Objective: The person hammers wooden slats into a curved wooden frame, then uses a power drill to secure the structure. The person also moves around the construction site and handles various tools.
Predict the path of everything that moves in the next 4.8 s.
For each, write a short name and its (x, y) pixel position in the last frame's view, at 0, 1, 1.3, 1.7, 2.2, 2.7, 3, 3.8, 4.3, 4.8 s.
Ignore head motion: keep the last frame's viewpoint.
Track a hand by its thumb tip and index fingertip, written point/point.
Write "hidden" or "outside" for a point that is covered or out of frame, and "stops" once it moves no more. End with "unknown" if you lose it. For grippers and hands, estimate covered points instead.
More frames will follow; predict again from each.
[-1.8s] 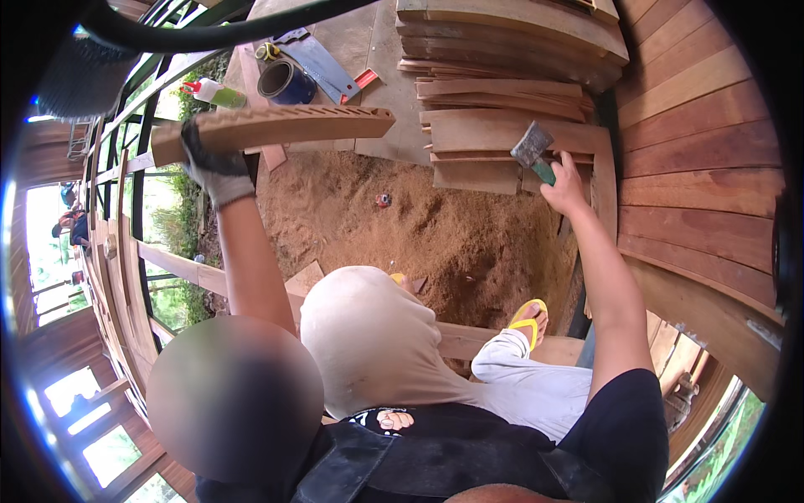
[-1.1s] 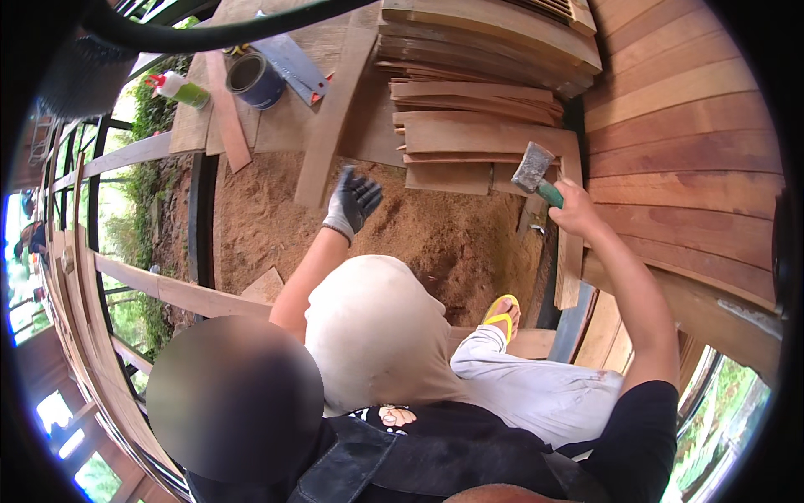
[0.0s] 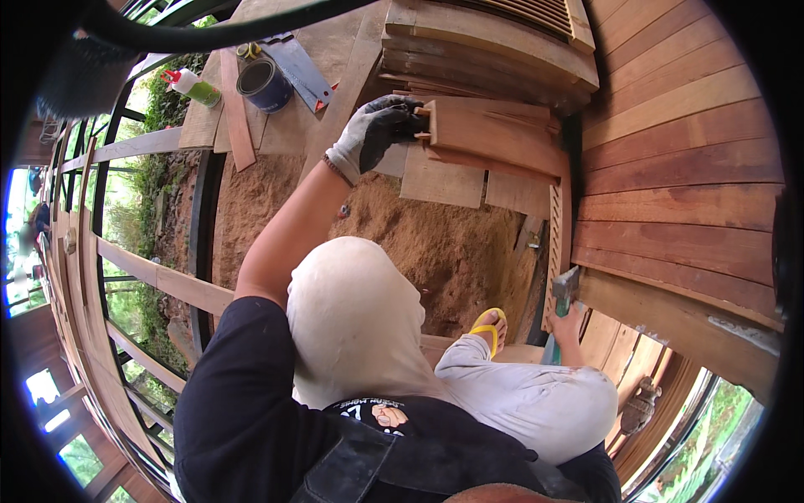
green-handled hammer: (562, 306) (584, 305) (627, 257) (605, 225) (683, 269) (694, 266) (582, 220) (582, 231) (566, 223) (544, 237)
slotted wooden rail: (559, 239) (522, 258) (594, 229) (612, 195) (557, 184) (555, 177) (566, 170) (552, 170) (534, 170) (534, 170)
wide wooden board with dowels: (494, 136) (497, 90) (464, 64) (485, 80) (479, 105) (495, 106) (502, 95) (519, 104) (526, 94) outside
left hand: (402, 111)/(415, 102) (526, 38)/(540, 18) outside (514, 35)/outside (494, 63)/(482, 37) (533, 69)/outside (531, 56)/(507, 1) (592, 68)/(556, 16) (549, 14)/outside unknown
right hand: (551, 312)/(559, 301) (554, 309)/(549, 289) (570, 245)/(576, 222) (499, 202)/(513, 187) (529, 188)/(540, 175) (549, 176)/(559, 173) (507, 191)/(517, 185) (508, 193)/(519, 193) (503, 195)/(514, 197) (493, 222)/(505, 214)

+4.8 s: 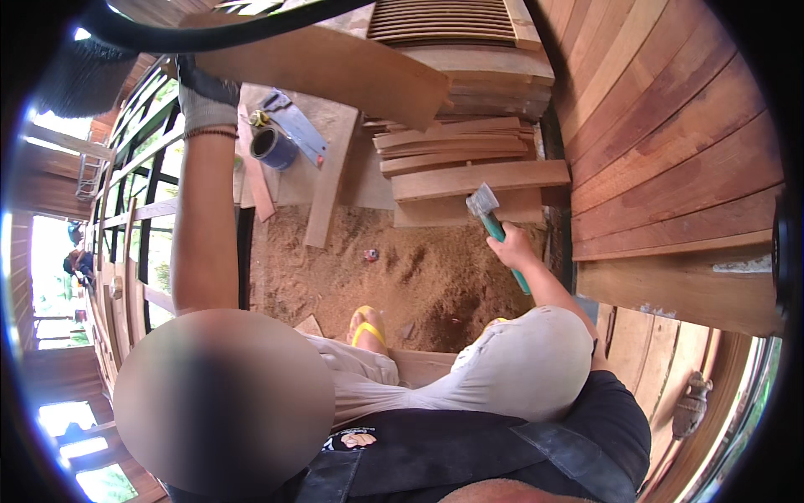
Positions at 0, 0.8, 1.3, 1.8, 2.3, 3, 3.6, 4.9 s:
green-handled hammer: (496, 230) (501, 196) stops
wide wooden board with dowels: (320, 65) (316, 180) (402, 142) (438, 154) (438, 168) (418, 160) (399, 167) (427, 170)
left hand: (195, 36)/(207, 20) (190, 177)/(211, 140) (276, 132)/(299, 121) (309, 135)/(329, 134) (291, 142)/(318, 127) (352, 144)/(359, 120) (404, 202)/(390, 157) (328, 158)/(338, 155)
right hand: (488, 238)/(500, 228) (473, 222)/(476, 185) (521, 176)/(522, 156) (557, 179)/(555, 167) (553, 199)/(559, 173) (499, 255)/(497, 237) (408, 80)/(411, 79) (500, 188)/(508, 154)

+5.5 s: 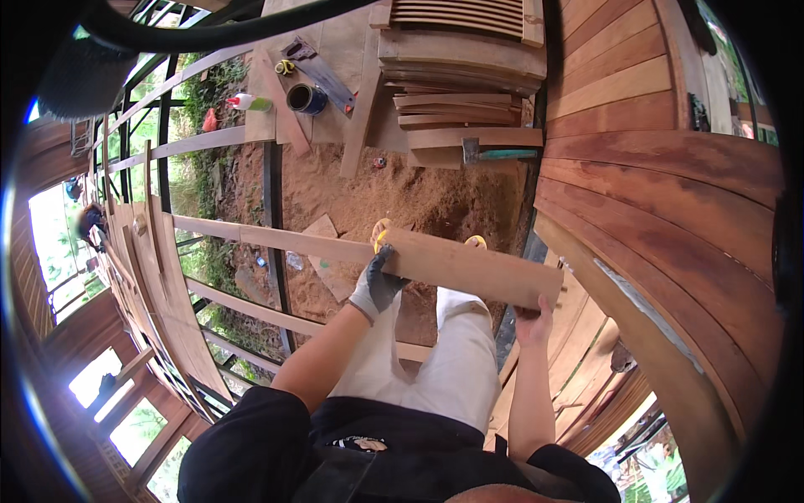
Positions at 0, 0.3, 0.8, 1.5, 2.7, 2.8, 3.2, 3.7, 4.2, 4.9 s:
wide wooden board with dowels: (471, 268) (493, 273) (477, 111) (456, 13) (459, 17) (453, 17) (459, 15) (462, 15) (453, 15) (453, 15)
left hand: (386, 248)/(393, 245) (401, 224)/(405, 221) (377, 106)/(383, 106) (393, 30)/(396, 30) (391, 43)/(401, 40) (382, 50)/(393, 44) (382, 51)/(393, 48) (373, 32)/(384, 37) (345, 174)/(343, 159) (371, 189)/(364, 182)
right hand: (542, 293)/(541, 280) (546, 323)/(541, 310) (544, 174)/(542, 170) (530, 43)/(526, 46) (523, 39)/(526, 47) (514, 35)/(518, 44) (507, 37)/(510, 46) (500, 40)/(506, 53) (394, 298)/(400, 303) (549, 325)/(568, 327)

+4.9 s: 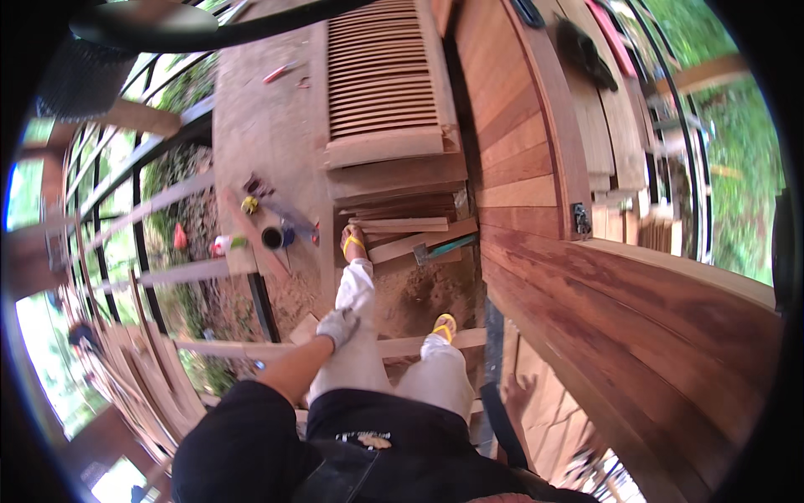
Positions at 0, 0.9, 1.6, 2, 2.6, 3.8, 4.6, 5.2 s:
slotted wooden rail: (327, 251) (327, 251) (327, 251) (327, 251) (327, 251) (327, 251) (327, 182) (311, 178)
left hand: (357, 320)/(349, 313) (364, 390)/(367, 389) (332, 417)/(338, 420) (274, 411)/(279, 408) (284, 419)/(287, 417) (341, 337)/(341, 319) (340, 323)/(335, 300) (344, 326)/(340, 301)
right hand: (510, 375)/(527, 369) (576, 354)/(589, 348) (589, 355)/(610, 352) (620, 360)/(632, 358) (618, 352)/(629, 352) (355, 264)/(366, 259) (336, 227)/(351, 215) (319, 208)/(322, 210)

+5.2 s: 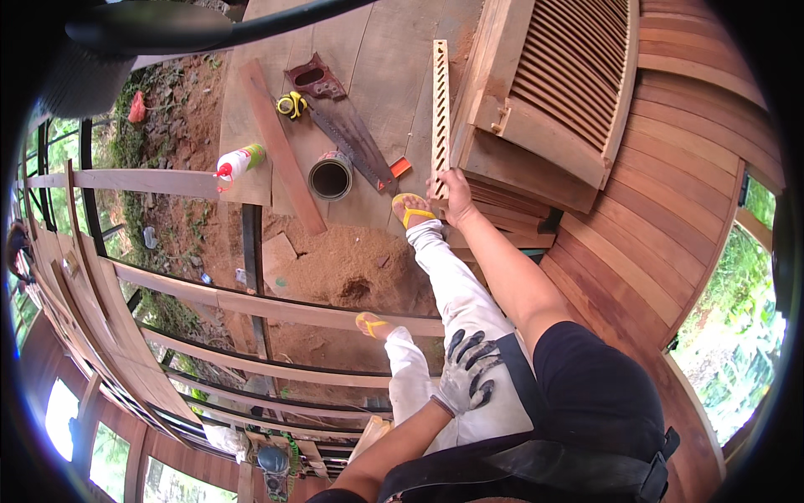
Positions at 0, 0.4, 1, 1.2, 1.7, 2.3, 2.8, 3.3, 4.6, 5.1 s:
slotted wooden rail: (440, 116) (487, 207) (553, 303) (534, 270) (510, 241) stops
left hand: (490, 382)/(499, 357) (471, 385)/(482, 362) (457, 391)/(470, 370) (456, 393)/(470, 371) (468, 388)/(482, 366) (424, 383)/(418, 366) (347, 448)/(348, 444) (395, 398)/(397, 389) unknown
right hand: (442, 170)/(435, 170) (471, 280)/(468, 258) (524, 328)/(522, 325) (507, 277)/(501, 283) (482, 230)/(479, 231) (497, 371)/(496, 364) (506, 414)/(504, 402) (536, 396)/(532, 385) (556, 33)/(536, 44) (308, 38)/(289, 56)

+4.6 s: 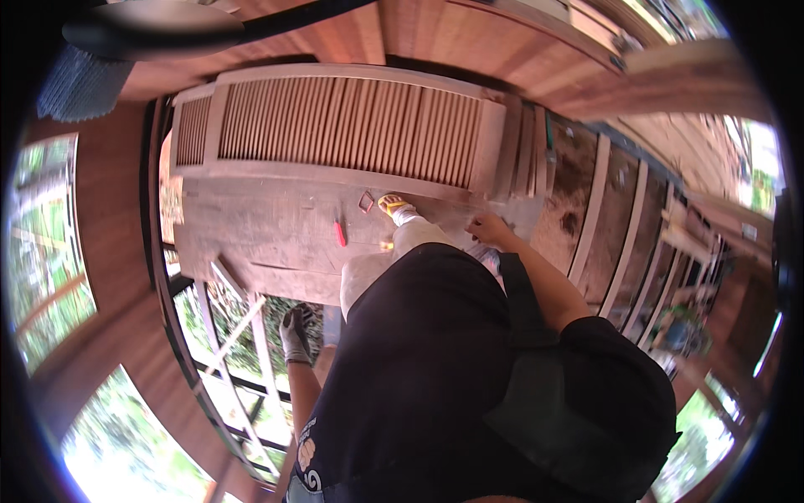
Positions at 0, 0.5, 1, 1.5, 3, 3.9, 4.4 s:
wide wooden board with dowels: (487, 146) (487, 146) (487, 146) (492, 141) (443, 151) (511, 158) (488, 149)
left hand: (296, 309)/(300, 306) (294, 246)/(297, 249) (412, 205)/(408, 189) (442, 198)/(445, 172) (424, 153)/(428, 149) (434, 169)/(432, 154) (437, 175)/(434, 155)
right hand: (465, 228)/(471, 232) (467, 297)/(469, 300) (468, 213)/(478, 211) (484, 168)/(508, 161) (439, 157)/(452, 153) (502, 161)/(517, 157) (478, 160)/(503, 157)

